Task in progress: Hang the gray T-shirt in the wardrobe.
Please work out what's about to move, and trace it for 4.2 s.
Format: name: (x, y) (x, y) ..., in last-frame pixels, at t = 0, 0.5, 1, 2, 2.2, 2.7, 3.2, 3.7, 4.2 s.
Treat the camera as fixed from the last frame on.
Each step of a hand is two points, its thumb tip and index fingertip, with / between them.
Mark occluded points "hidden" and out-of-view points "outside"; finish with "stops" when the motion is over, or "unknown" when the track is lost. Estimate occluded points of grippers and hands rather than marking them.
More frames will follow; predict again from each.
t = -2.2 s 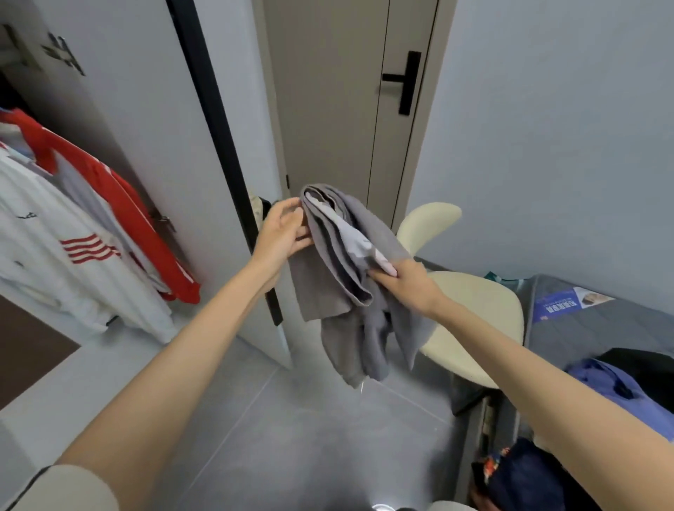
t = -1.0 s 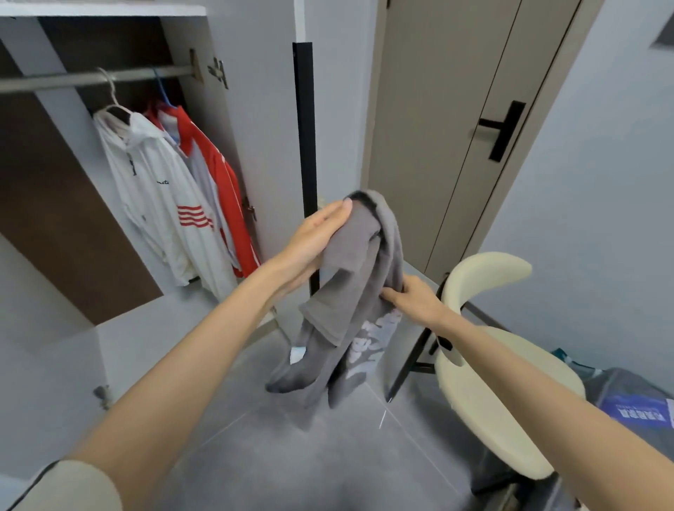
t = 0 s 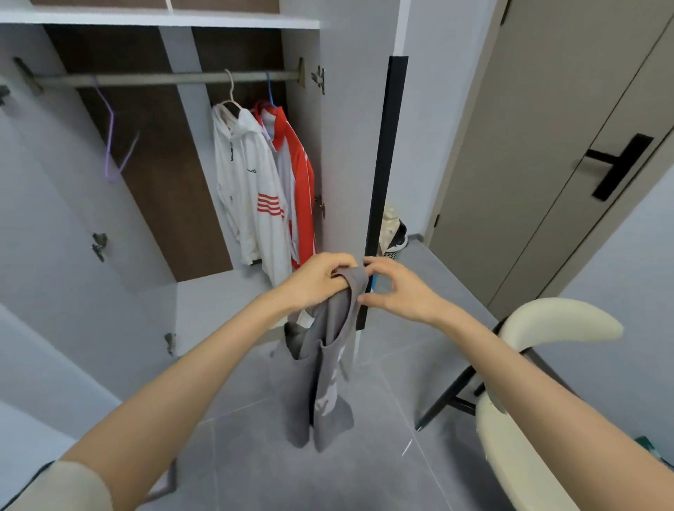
gray printed T-shirt: (319, 353) (277, 333) (224, 282) (145, 206) (112, 199) (100, 207) (105, 223) (129, 266) (178, 271)
purple hanger: (114, 139) (114, 139) (114, 139) (114, 139) (114, 135) (124, 137) (143, 146) (205, 190) (252, 213)
left hand: (353, 276)/(356, 284) (268, 297)/(271, 289) (155, 236)/(163, 239) (79, 160)/(76, 150) (63, 156)/(60, 147) (47, 162)/(51, 155) (68, 166)/(65, 164) (103, 198)/(97, 197) (194, 191)/(185, 192)
right hand: (357, 299)/(354, 279) (275, 206)/(283, 215) (253, 187)/(259, 185) (152, 150)/(143, 150) (110, 129)/(108, 114) (109, 113)/(118, 104) (128, 123)/(130, 126) (191, 163)/(201, 174) (243, 182)/(253, 195)

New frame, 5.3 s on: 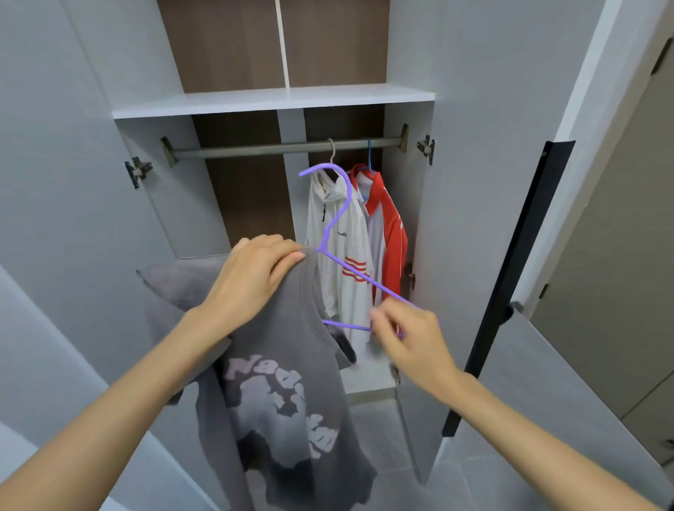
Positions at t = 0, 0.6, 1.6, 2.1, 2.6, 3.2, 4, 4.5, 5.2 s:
gray printed T-shirt: (276, 374) (252, 373) (263, 365) (244, 368) (293, 374) (263, 347) (245, 351) (246, 363) (274, 247)
purple hanger: (332, 274) (267, 266) (262, 276) (257, 276) (282, 275) (257, 259) (261, 269) (264, 262) (277, 187)
left hand: (298, 251)/(304, 254) (233, 244)/(245, 246) (249, 274)/(252, 266) (252, 267)/(259, 269) (221, 295)/(235, 276) (240, 249)/(245, 263) (245, 260)/(252, 259) (239, 263)/(248, 248) (280, 214)/(280, 227)
right hand: (372, 309)/(377, 326) (320, 344)/(328, 338) (330, 275)/(323, 267) (289, 282)/(312, 295) (307, 269)/(324, 289) (382, 280)/(382, 279) (324, 281)/(320, 269) (284, 270)/(274, 275) (278, 198)/(276, 194)

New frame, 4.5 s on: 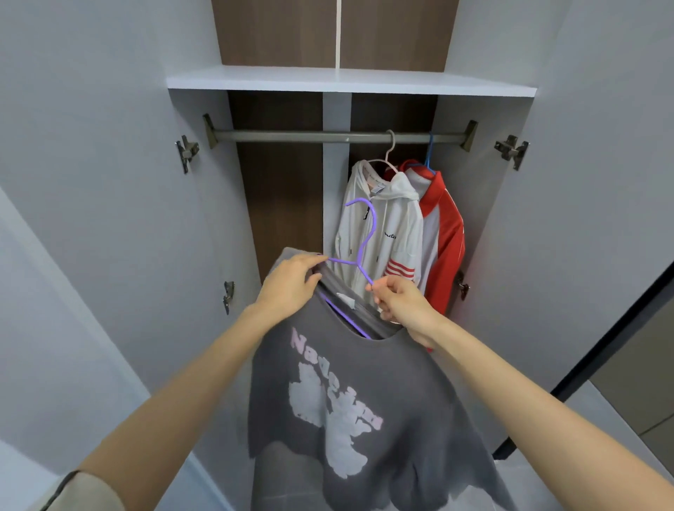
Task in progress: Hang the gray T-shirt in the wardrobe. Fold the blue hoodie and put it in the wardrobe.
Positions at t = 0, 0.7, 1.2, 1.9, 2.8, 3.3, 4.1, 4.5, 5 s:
gray printed T-shirt: (348, 400) (340, 251) (338, 223) (328, 239) (352, 274) (352, 274) hidden hidden hidden
purple hanger: (356, 276) (339, 182) (339, 172) (334, 178) (334, 178) hidden hidden hidden hidden
left hand: (319, 273)/(326, 255) (344, 213)/(341, 227) (350, 208)/(341, 217) (334, 208)/(329, 202) (517, 423)/(524, 413) outside unknown
right hand: (376, 286)/(366, 291) (338, 195)/(333, 189) (335, 180)/(332, 175) (362, 194)/(356, 189) (605, 501)/(590, 482) unknown

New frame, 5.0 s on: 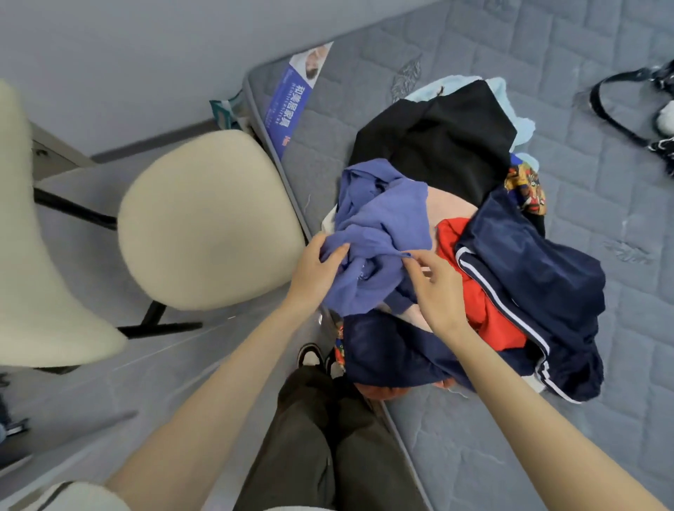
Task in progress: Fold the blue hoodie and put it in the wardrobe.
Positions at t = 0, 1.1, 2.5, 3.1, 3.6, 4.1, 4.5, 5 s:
blue top with leaf embroidery: (377, 237) (82, 365) outside outside outside (69, 249) (72, 198) outside
left hand: (341, 247)/(334, 255) outside unknown
right hand: (407, 259)/(397, 259) outside outside outside (80, 206)/(42, 199) outside/(179, 12) outside outside

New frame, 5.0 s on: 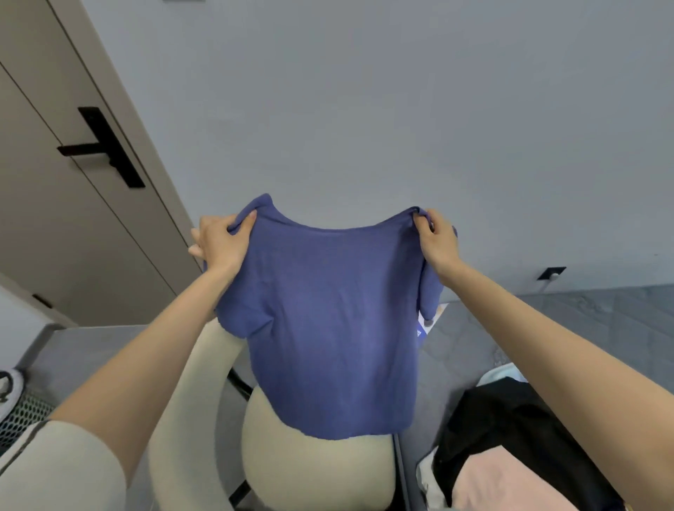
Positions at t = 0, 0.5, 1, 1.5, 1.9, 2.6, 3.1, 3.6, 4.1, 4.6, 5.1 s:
blue top with leaf embroidery: (335, 316) (356, 285) (369, 398) (372, 418) (367, 412) (354, 421) (354, 423) (369, 416) (377, 414) (389, 409) (373, 414)
left hand: (248, 208)/(242, 239) (282, 247)/(279, 266) (338, 457)/(328, 462) outside (293, 492)/(283, 487) (273, 474)/(270, 479) (289, 457)/(286, 459) (331, 471)/(336, 456) (423, 448)/(433, 438) (433, 456)/(439, 448) (429, 461)/(439, 467)
right hand: (419, 217)/(418, 232) (466, 252)/(457, 261) (448, 458)/(451, 469) outside (359, 465)/(355, 462) (286, 444)/(281, 441) (300, 429)/(293, 427) (374, 428)/(371, 422) (480, 443)/(500, 438) (450, 414)/(448, 416) (441, 425)/(434, 416)

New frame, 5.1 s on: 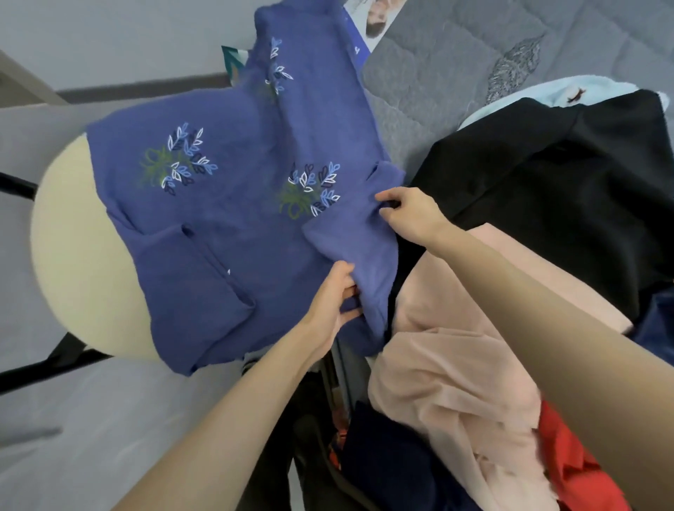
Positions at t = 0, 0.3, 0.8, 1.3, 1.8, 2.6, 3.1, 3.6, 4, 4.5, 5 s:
blue top with leaf embroidery: (258, 205) (259, 212) (259, 215) (259, 208) (259, 209) (257, 220) (254, 222) (246, 218) (247, 215) (223, 229) (209, 199)
left hand: (361, 266)/(377, 274) (396, 298)/(412, 307) (344, 239)/(339, 256) (322, 255)/(306, 258) (386, 279)/(367, 278) (209, 359)/(235, 316) (220, 353)/(235, 315) (269, 351)/(239, 303) (224, 369)/(226, 332) (177, 380)/(176, 378) (112, 278)/(105, 291)
right hand: (387, 209)/(376, 196) (389, 201)/(364, 188) (398, 181)/(395, 161) (353, 167)/(348, 153) (389, 221)/(377, 202) (363, 333)/(331, 287) (359, 307)/(332, 276) (361, 270)/(333, 274) (365, 296)/(354, 257) (337, 327)/(348, 344) (322, 216)/(314, 212)

